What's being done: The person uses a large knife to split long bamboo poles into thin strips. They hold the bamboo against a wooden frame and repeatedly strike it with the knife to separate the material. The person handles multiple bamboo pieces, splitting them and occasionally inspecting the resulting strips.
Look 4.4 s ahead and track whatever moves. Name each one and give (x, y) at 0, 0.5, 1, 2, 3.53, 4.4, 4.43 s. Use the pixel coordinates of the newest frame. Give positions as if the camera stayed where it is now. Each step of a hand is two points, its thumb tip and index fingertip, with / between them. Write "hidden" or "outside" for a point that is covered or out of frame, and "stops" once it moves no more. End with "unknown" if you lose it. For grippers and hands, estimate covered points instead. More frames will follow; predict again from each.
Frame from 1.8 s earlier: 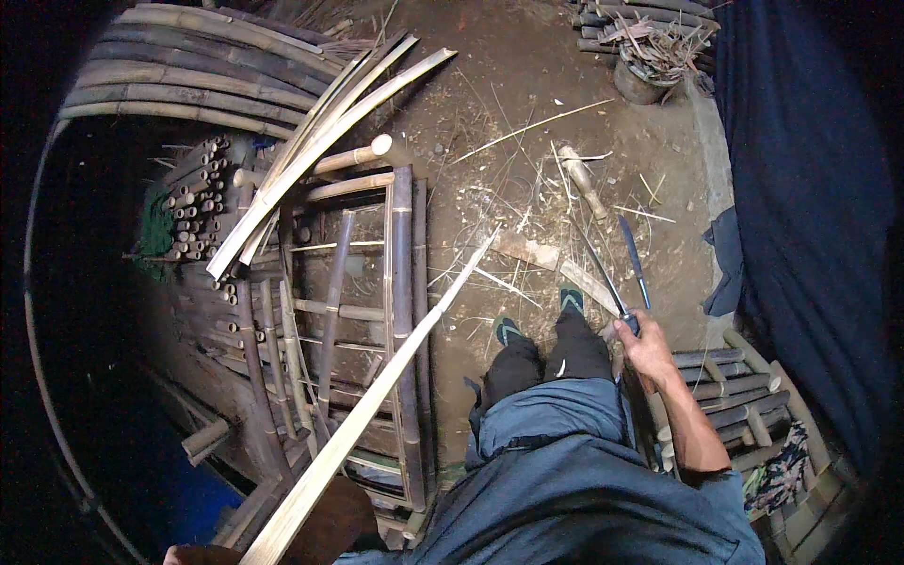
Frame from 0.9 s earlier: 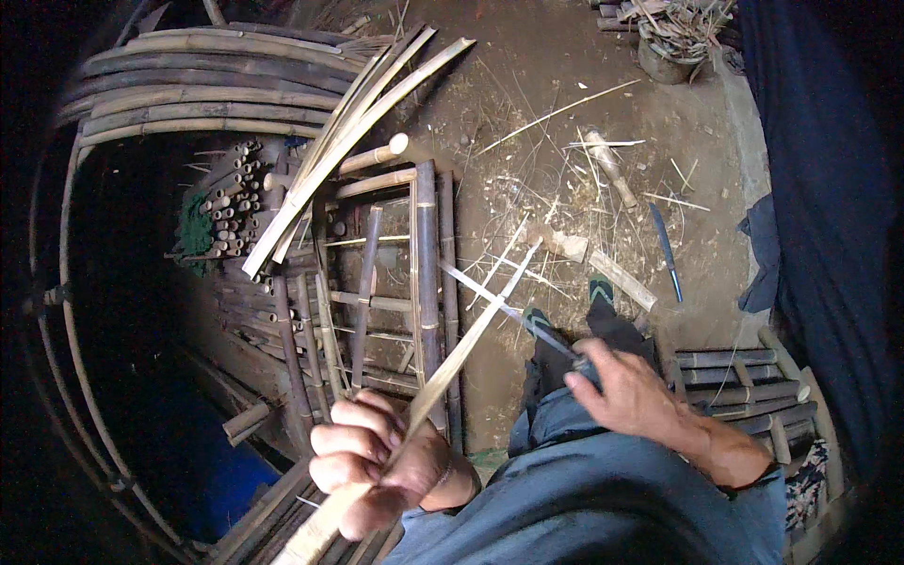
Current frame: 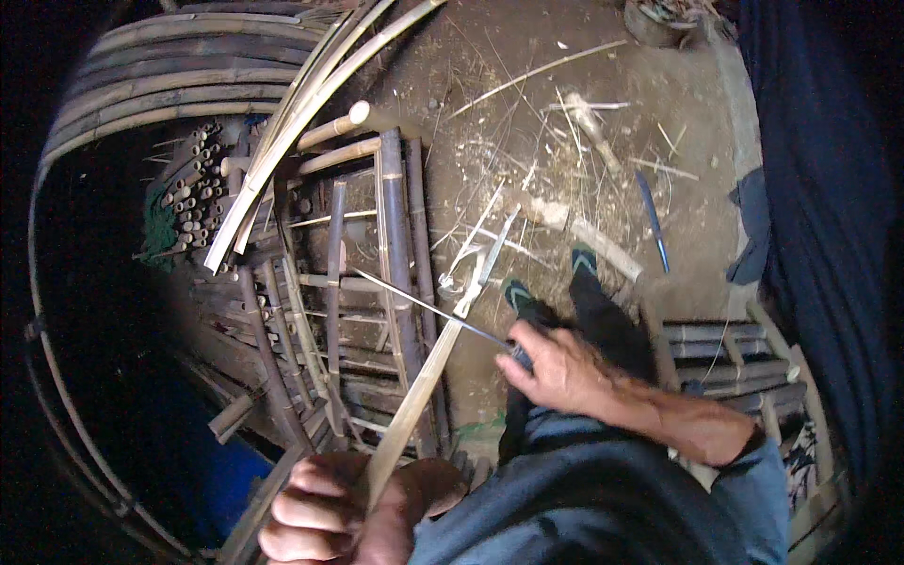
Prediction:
long bamboo strip: (424, 384) (421, 362) (433, 326) (463, 236) (475, 233) stops
large knife with wooden handle: (459, 322) (373, 368) (387, 323) (436, 254) (465, 242) (511, 225) (519, 217)
left hand: outside outside (353, 525)/(370, 443) (410, 302)/(427, 277) (417, 283)/(431, 272) (430, 276)/(440, 268) (431, 275)/(441, 267)
right hand: (492, 362)/(508, 341) (484, 375)/(496, 347) (481, 347)/(493, 321) (493, 273)/(502, 258) (505, 250)/(513, 245) (523, 245)/(527, 240) (530, 240)/(534, 235)

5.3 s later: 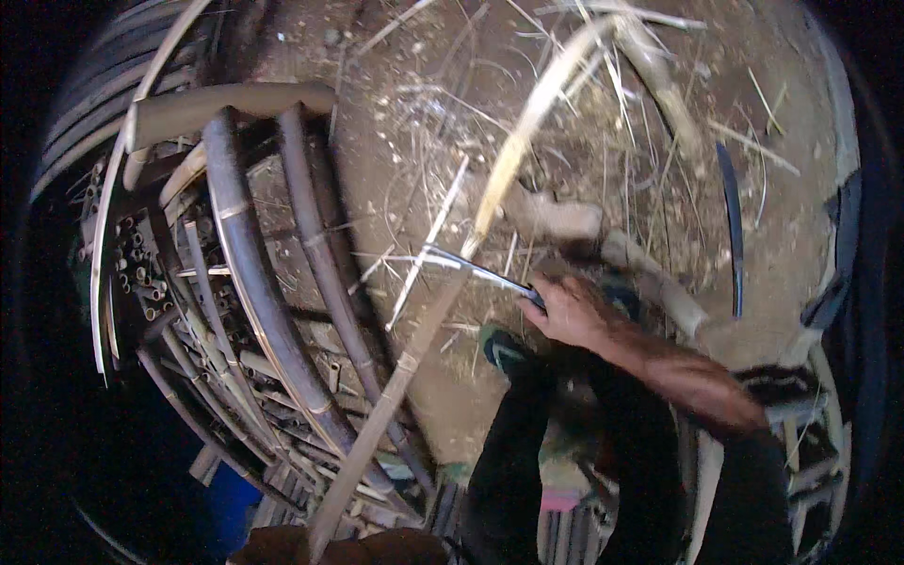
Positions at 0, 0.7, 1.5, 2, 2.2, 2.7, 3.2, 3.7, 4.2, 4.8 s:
long bamboo strip: (398, 381) (416, 356) (414, 353) (377, 398) (291, 553) hidden hidden hidden hidden hidden
large knife with wooden handle: (497, 280) (522, 243) (547, 230) (547, 244) (549, 344) hidden hidden hidden hidden hidden
left hand: outside outside/(293, 534) (270, 552)/(285, 528) outside outside unknown
right hand: (515, 312)/(532, 297) (541, 263)/(552, 251) (566, 271)/(576, 258) (563, 279)/(576, 268) (502, 424)/(494, 392) unknown

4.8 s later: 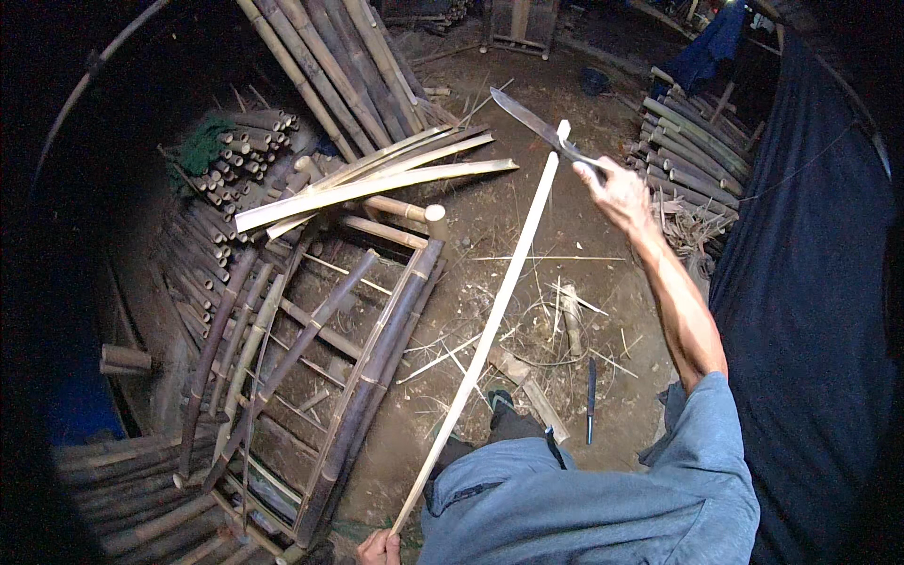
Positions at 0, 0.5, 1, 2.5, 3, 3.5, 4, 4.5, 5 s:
long bamboo strip: (497, 312) (459, 277) (482, 258) (492, 301) (445, 312) (470, 335) (463, 348) (469, 356) (443, 359)
large knife with wooden handle: (554, 140) (537, 154) (494, 216) (553, 166) (445, 295) (519, 193) (471, 293) (521, 224) (492, 262)
left hand: (390, 537)/(392, 534) (396, 485)/(400, 471) (422, 466)/(426, 449) (422, 521)/(421, 509) (444, 330)/(458, 331) (444, 425)/(454, 433) (438, 451)/(446, 461) (438, 466)/(445, 470) (424, 434)/(441, 448)
right hand: (574, 172)/(590, 174) (564, 207)/(579, 209) (526, 234)/(551, 232) (525, 195)/(525, 207) (474, 314)/(495, 285) (534, 238)/(556, 239) (519, 288)/(538, 277) (540, 253)/(556, 261) (530, 286)/(545, 283)

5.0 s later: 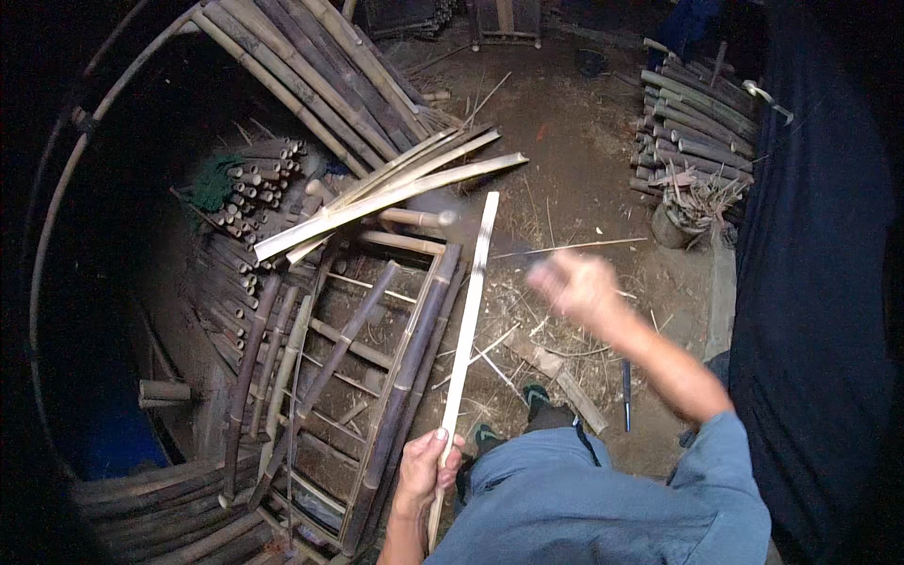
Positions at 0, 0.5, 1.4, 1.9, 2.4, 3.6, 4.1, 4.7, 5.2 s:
long bamboo strip: (462, 357) (503, 374) (515, 379) (426, 369) (391, 370) (381, 361) (379, 362) (372, 363) (374, 335)
large knife with wooden handle: (501, 258) (593, 157) (611, 244) (559, 197) (493, 196) (467, 218) (468, 214) (451, 228) (400, 242)
left hand: (445, 431)/(463, 445) (459, 476)/(472, 492) (504, 414)/(488, 391) (414, 381)/(412, 397) (380, 377)/(383, 395) (376, 373)/(381, 383) (372, 371)/(375, 385) (368, 379)/(373, 390) (359, 347)/(364, 362)
right hand: (540, 280)/(558, 275) (613, 197)/(619, 218) (591, 231)/(588, 237) (547, 211)/(541, 190) (485, 203)/(474, 189) (448, 205)/(453, 206) (451, 197)/(454, 197) (434, 205)/(436, 206) (426, 267)/(417, 246)

